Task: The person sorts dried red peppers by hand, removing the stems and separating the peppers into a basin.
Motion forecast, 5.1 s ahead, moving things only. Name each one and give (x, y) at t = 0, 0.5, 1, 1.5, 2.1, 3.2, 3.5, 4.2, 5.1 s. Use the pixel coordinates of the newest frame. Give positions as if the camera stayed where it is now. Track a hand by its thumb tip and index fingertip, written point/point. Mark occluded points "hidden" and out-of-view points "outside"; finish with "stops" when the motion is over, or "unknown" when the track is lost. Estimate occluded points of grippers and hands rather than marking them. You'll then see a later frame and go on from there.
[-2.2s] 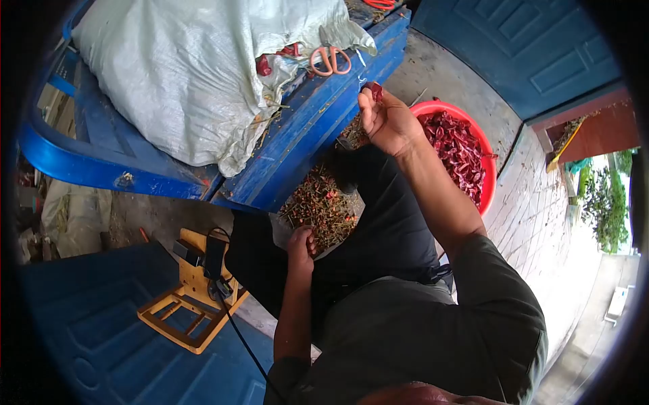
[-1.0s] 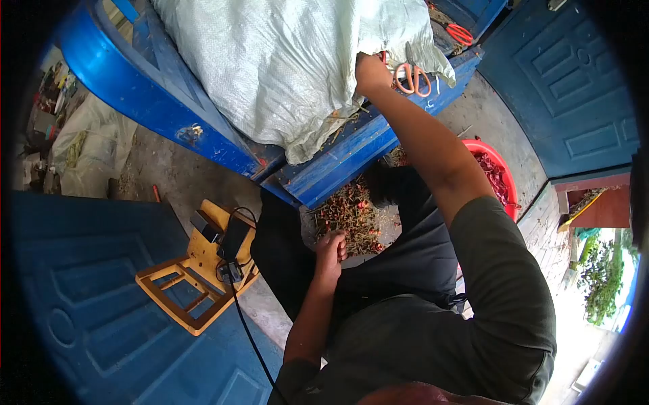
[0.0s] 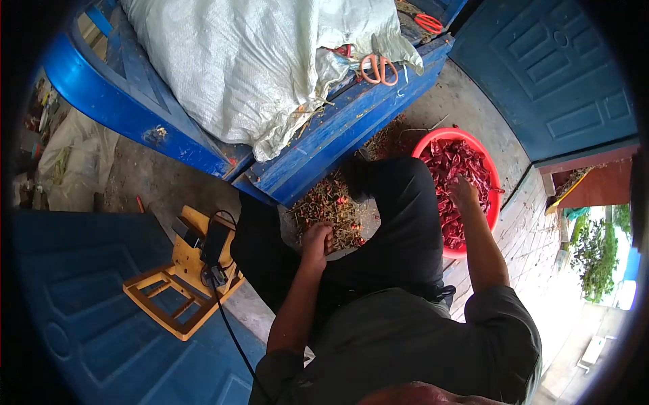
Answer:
white woven sack: (243, 63) (243, 63) (243, 63) (243, 63) (239, 68) (268, 13) stops
dried red pepper: hidden hidden (338, 73) (444, 145) hidden hidden hidden hidden hidden
dried red pepper: hidden hidden hidden hidden hidden hidden (315, 75) hidden (319, 249)
left hand: (329, 227)/(331, 225) (320, 230)/(322, 227) (323, 227)/(324, 226) (326, 229)/(327, 227) (318, 233)/(320, 230) (322, 230)/(323, 229) (321, 229)/(322, 229) (322, 231)/(324, 229) (312, 235)/(321, 233)
right hand: (456, 172)/(452, 172) (320, 74)/(318, 61) (333, 79)/(330, 69) (449, 148)/(450, 141) (245, 72)/(259, 74) (300, 70)/(306, 77) (319, 76)/(321, 70) (317, 82)/(315, 77) (324, 249)/(318, 244)

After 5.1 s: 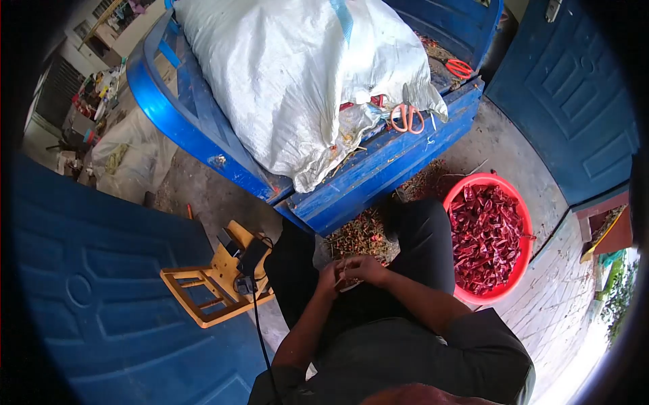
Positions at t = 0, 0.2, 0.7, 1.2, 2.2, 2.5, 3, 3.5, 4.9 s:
dried red pepper: (340, 273) (341, 269) (350, 269) (352, 261) (339, 258) (342, 257) (344, 259) (423, 219) hidden
left hand: (337, 261)/(345, 261) (337, 262)/(346, 263) (348, 270)/(352, 272) (349, 259)/(353, 261) (337, 261)/(340, 258) (338, 260)/(343, 258) (342, 262)/(345, 261) (358, 264)/(361, 263) (346, 258)/(348, 257)
right hand: (342, 273)/(339, 269) (341, 273)/(342, 267) (353, 265)/(352, 267) (354, 254)/(358, 257) (375, 252)/(379, 244) (356, 262)/(356, 252) (348, 265)/(348, 257) (434, 219)/(437, 215) (377, 151)/(381, 139)

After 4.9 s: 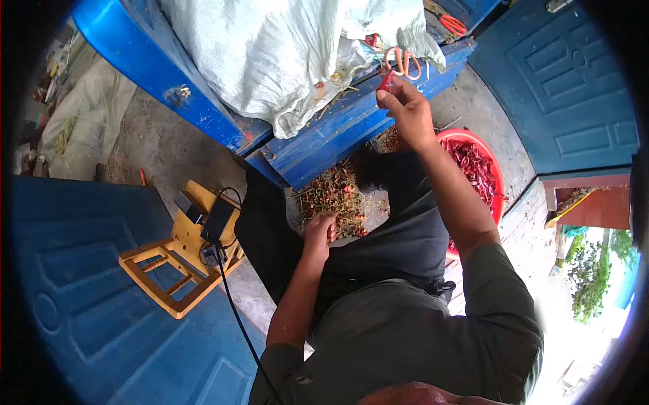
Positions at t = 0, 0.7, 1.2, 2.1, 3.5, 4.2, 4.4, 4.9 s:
dried red pepper: hidden hidden hidden hidden (341, 160) (333, 225) (334, 220) (335, 217)
right hand: (383, 91)/(387, 79) (469, 152)/(463, 149) (345, 65)/(343, 60) (299, 92)/(309, 81) (343, 159)/(342, 154) (330, 230)/(332, 218) (331, 223)/(336, 214) (338, 213)/(338, 216)

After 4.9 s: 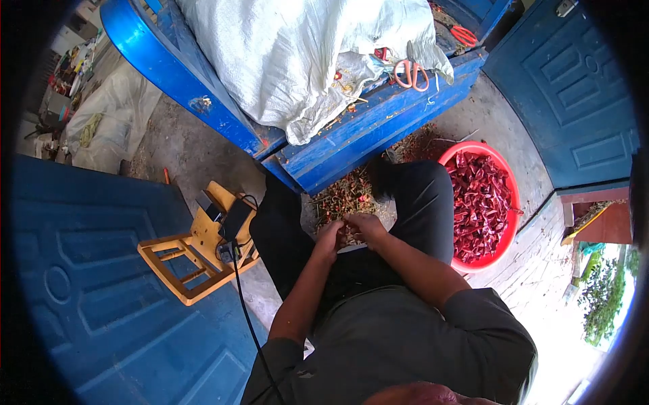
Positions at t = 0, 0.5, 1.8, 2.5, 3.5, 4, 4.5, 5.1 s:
white woven sack: (289, 57) (289, 57) (289, 57) (274, 78) (300, 71) (290, 56) (287, 67) (287, 67)
right hand: (347, 217)/(347, 220) (357, 204)/(356, 210) (480, 188)/(484, 182) (263, 59)/(260, 56) (349, 78)/(338, 68) (286, 102)/(283, 75) (341, 108)/(345, 99) (352, 73)/(353, 59)

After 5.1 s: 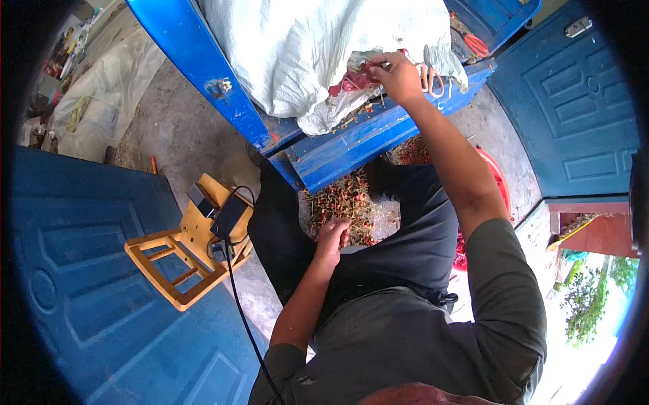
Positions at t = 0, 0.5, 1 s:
right hand: (375, 72)/(376, 57) (376, 73)/(374, 64) (484, 174)/(483, 170)

